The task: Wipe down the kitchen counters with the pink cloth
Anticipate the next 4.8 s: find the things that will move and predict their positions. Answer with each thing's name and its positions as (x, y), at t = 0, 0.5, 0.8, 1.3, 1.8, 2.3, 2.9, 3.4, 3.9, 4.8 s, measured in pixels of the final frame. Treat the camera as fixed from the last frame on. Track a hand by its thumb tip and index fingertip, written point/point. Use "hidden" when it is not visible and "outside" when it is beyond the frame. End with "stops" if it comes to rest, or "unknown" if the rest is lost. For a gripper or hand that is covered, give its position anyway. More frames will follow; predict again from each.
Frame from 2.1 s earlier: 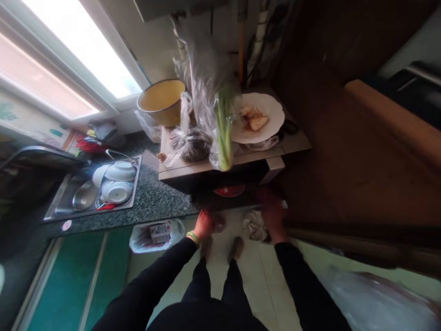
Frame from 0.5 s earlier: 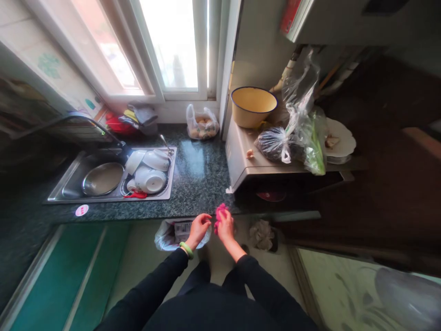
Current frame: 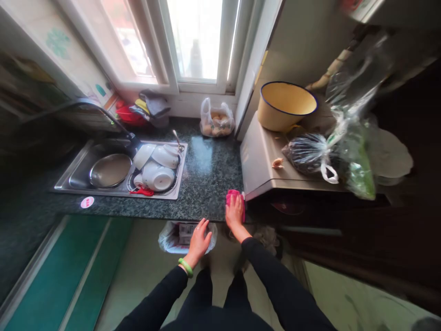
pink cloth: (235, 201) (201, 226) (230, 202) (205, 176) (204, 227) (234, 199) (238, 203) (237, 192) (236, 175) (216, 200)
left hand: (208, 233)/(209, 221) (189, 225)/(190, 216) (200, 218)/(202, 208) (195, 222)/(195, 212) (184, 217)/(184, 208) (197, 218)/(199, 193) (199, 218)/(201, 194) (202, 220)/(201, 194) (202, 220)/(202, 194) (222, 215)/(228, 206)
right hand: (228, 205)/(231, 194) (190, 228)/(181, 225) (221, 216)/(222, 204) (202, 184)/(197, 176) (203, 229)/(194, 231) (225, 203)/(229, 192) (228, 208)/(234, 199) (231, 198)/(236, 191) (230, 182)/(235, 174) unknown

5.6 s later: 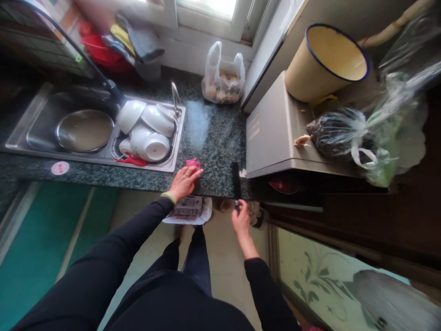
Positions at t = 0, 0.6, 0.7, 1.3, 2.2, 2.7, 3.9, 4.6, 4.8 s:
black kitchen knife: (236, 185) (240, 202) (240, 202) (237, 198) (241, 191) (247, 190) (245, 189) (247, 188) (248, 186)
left hand: (193, 181)/(201, 169) (198, 182)/(203, 170) (198, 182)/(203, 170) (199, 183)/(203, 170) (204, 184)/(209, 171) (237, 179)/(238, 180) (236, 175)/(237, 175) (235, 177)/(236, 178) (235, 178)/(235, 178)
right hand: (237, 209)/(239, 200) (237, 214)/(237, 215) (237, 212)/(237, 213) (232, 210)/(230, 213) (250, 212)/(248, 202) (256, 202)/(253, 193) (253, 198)/(251, 189) (255, 198)/(253, 189) (257, 196)/(254, 187)

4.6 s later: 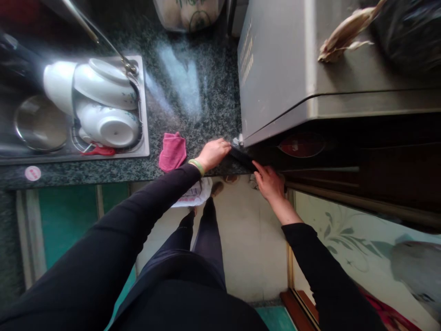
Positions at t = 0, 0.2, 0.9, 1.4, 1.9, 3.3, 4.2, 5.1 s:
black kitchen knife: (245, 159) (246, 157) (239, 153) (244, 147) (244, 160) (248, 150) (245, 149) (254, 172)
left hand: (227, 147)/(230, 148) (227, 149)/(228, 150) (222, 138)/(225, 140) (228, 139)/(228, 142) (229, 146)/(231, 147) (228, 144)/(229, 146) (226, 139)/(229, 141) (239, 138)/(241, 136)
right hand: (256, 170)/(254, 159) (258, 168)/(254, 157) (252, 161)/(247, 148) (256, 163)/(252, 150) (259, 168)/(254, 156) (262, 163)/(255, 150) (257, 160)/(252, 147) (271, 188)/(262, 175)

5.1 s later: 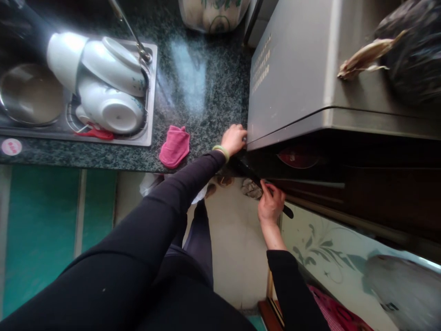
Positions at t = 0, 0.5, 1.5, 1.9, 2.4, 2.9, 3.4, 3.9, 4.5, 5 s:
black kitchen knife: (253, 177) (243, 170) (248, 165) (240, 163) (241, 164) (239, 152) (235, 152) (233, 145) (232, 150) (232, 146)
left hand: (242, 142)/(245, 140) (241, 140)/(242, 141) (241, 132)/(242, 132) (235, 138)/(238, 142) (230, 157)/(234, 154) (224, 147)/(229, 147) (222, 144)/(226, 145) (221, 141)/(224, 143) (219, 141)/(224, 143) (225, 143)/(231, 144)
right hand: (267, 194)/(260, 180) (258, 184)/(251, 171) (265, 181)/(258, 167) (255, 174)/(247, 162) (251, 172)/(248, 163) (250, 163)/(247, 156) (246, 162)/(244, 153) (244, 160)/(243, 151) (246, 166)/(245, 158) (245, 164)/(243, 156)

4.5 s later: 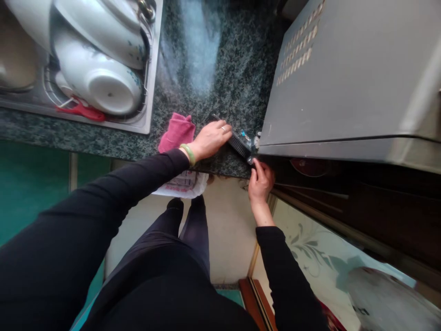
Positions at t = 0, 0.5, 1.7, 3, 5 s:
right hand: (254, 169)/(253, 158) (253, 166)/(251, 156) (249, 164)/(249, 155) (253, 164)/(254, 157) (253, 157)/(253, 154)

